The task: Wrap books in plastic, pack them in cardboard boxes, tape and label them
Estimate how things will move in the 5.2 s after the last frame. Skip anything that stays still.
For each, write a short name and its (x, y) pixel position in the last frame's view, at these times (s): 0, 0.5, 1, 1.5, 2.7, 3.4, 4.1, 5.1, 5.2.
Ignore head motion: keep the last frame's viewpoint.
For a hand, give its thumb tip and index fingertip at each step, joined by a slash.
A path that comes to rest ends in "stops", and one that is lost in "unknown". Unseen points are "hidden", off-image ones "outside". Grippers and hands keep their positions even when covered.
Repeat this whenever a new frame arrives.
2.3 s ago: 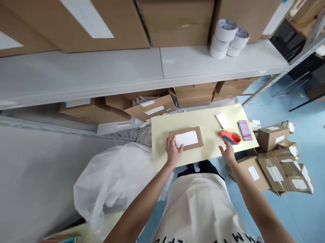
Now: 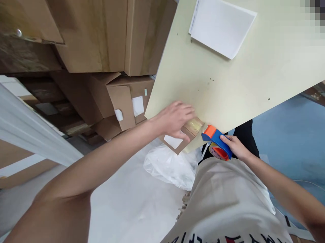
small cardboard box with white label: (179, 136) (178, 122) (187, 121) (189, 118) (172, 106) (180, 104) (173, 106) (164, 121) (164, 126)
orange and blue tape dispenser: (217, 142) (195, 113) (197, 101) (227, 123) (212, 121) (198, 95) (184, 93) (183, 154) (164, 177)
left hand: (193, 131)/(195, 117) (171, 107)/(169, 97) (181, 110)/(176, 92) (184, 111)/(175, 93) (169, 98)/(149, 84) (167, 101)/(148, 88) (177, 120)/(151, 105) (139, 171)/(137, 147) (157, 219)/(158, 187)
right hand: (219, 136)/(219, 145) (193, 103)/(196, 110) (193, 98)/(192, 88) (237, 129)/(218, 109) (220, 126)/(210, 102) (202, 104)/(189, 85) (187, 100)/(178, 89) (196, 168)/(174, 144) (187, 192)/(156, 188)

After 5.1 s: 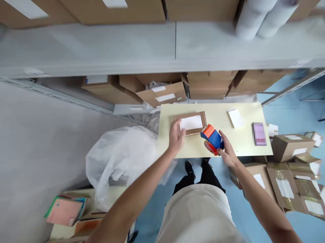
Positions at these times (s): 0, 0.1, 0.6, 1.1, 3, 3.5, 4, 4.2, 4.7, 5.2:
small cardboard box with white label: (191, 124) (186, 126) (186, 126) (186, 126) (196, 140) (198, 137) (198, 136) stops
orange and blue tape dispenser: (212, 139) (210, 138) (189, 150) (220, 54) (224, 37) stops
left hand: (190, 129)/(186, 120) (197, 153)/(196, 142) (184, 162)/(185, 146) (216, 57)/(209, 56) (182, 138)/(182, 141) (187, 141)/(184, 137) (185, 134)/(179, 128) (204, 127)/(201, 118) (229, 128)/(226, 125) (232, 122)/(229, 124)
right hand: (214, 149)/(217, 131) (214, 152)/(221, 134) (190, 178)/(195, 170) (221, 75)/(234, 54) (210, 137)/(208, 138) (208, 138)/(210, 136) (222, 132)/(223, 128) (237, 130)/(235, 121) (237, 131)/(232, 128) (239, 125)/(237, 127)

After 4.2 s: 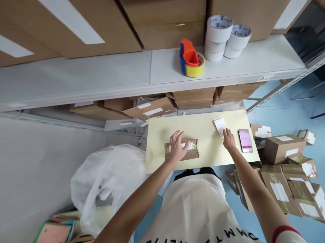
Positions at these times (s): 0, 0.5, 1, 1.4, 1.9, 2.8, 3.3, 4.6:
white adhesive label: (220, 126) (222, 130) (223, 126) (222, 128) (213, 119) (210, 115) (217, 129) (182, 172)
left hand: (188, 141)/(184, 133) (215, 138)/(213, 135) (218, 132)/(216, 134) (218, 128)/(218, 127) (218, 113)/(213, 109) (211, 108)/(210, 111) (211, 136)/(208, 136) (179, 179)/(185, 171)
right hand: (225, 139)/(223, 130) (225, 140)/(220, 137) (225, 135)/(224, 136) (227, 136)/(225, 127) (219, 123)/(218, 126) (223, 121)/(228, 115) (222, 127)/(229, 119) (185, 173)/(183, 168)

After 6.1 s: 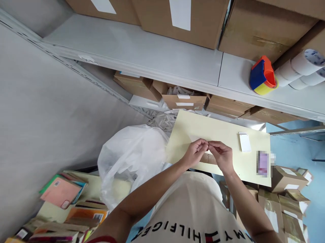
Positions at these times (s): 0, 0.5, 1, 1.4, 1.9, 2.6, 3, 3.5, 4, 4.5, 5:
white adhesive label: (208, 144) (208, 151) (207, 148) (219, 145) (219, 152) (224, 159) (216, 166) (211, 153) stops
label backing paper: hidden hidden (198, 134) (173, 128) (157, 86) hidden hidden hidden hidden hidden hidden
left hand: (210, 145)/(209, 147) (211, 150)/(207, 154) (198, 145)/(192, 149) (166, 123)/(163, 126) (168, 92)/(169, 86) (216, 164)/(217, 165) (206, 163)/(204, 164) (200, 150)/(198, 149) (200, 151)/(197, 150) (206, 157)/(207, 147) (201, 165)/(205, 151)
right hand: (209, 146)/(208, 145) (207, 152)/(207, 151) (218, 150)/(218, 154) (229, 153)/(229, 157) (228, 159)/(226, 161) (232, 172)/(230, 161) (229, 167)/(224, 165) (220, 155)/(217, 152) (216, 155)/(216, 151) (217, 158)/(214, 149) (218, 165)/(218, 154)

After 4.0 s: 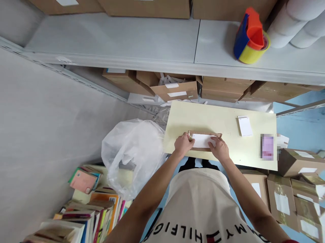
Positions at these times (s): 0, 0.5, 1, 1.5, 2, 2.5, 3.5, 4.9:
small cardboard box with white label: (204, 141) (204, 139) (205, 140) (204, 140) (206, 143) (224, 170) outside hidden
white adhesive label: (203, 140) (203, 139) (205, 140) (204, 139) (206, 143) (224, 170) outside hidden
left hand: (193, 139)/(189, 138) (198, 145)/(200, 134) (194, 153)/(197, 139) (195, 141)/(187, 129) (199, 144)/(193, 137) (216, 159)/(214, 151) outside (131, 216)/(140, 200)
right hand: (210, 142)/(210, 138) (210, 145)/(208, 136) (213, 152)/(213, 141) (210, 150)/(211, 140) (211, 147)/(222, 143) (241, 187)/(242, 180) outside (159, 183)/(161, 177)

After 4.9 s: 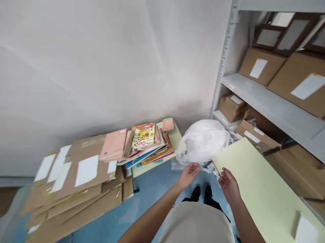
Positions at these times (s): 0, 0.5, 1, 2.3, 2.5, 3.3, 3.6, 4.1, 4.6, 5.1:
pink book with illustrated cover: (114, 144) (114, 144) (114, 144) (120, 153) (130, 163) (237, 168) (252, 186) (258, 180) (279, 195) (282, 201)
left hand: (200, 167)/(199, 166) (170, 171)/(168, 167) (107, 172)/(102, 168) (102, 176)/(107, 171) (105, 175)/(108, 171) (233, 165)/(228, 161) (247, 177)/(243, 177) (251, 172)/(246, 176) (271, 194)/(262, 194) (274, 193)/(264, 192)
right hand: (224, 171)/(222, 169) (199, 157)/(199, 155) (151, 160)/(154, 147) (130, 164)/(119, 163) (138, 166)/(128, 166) (252, 175)/(249, 171) (269, 180)/(265, 178) (273, 183)/(270, 183) (298, 202)/(297, 199) (302, 210)/(300, 200)

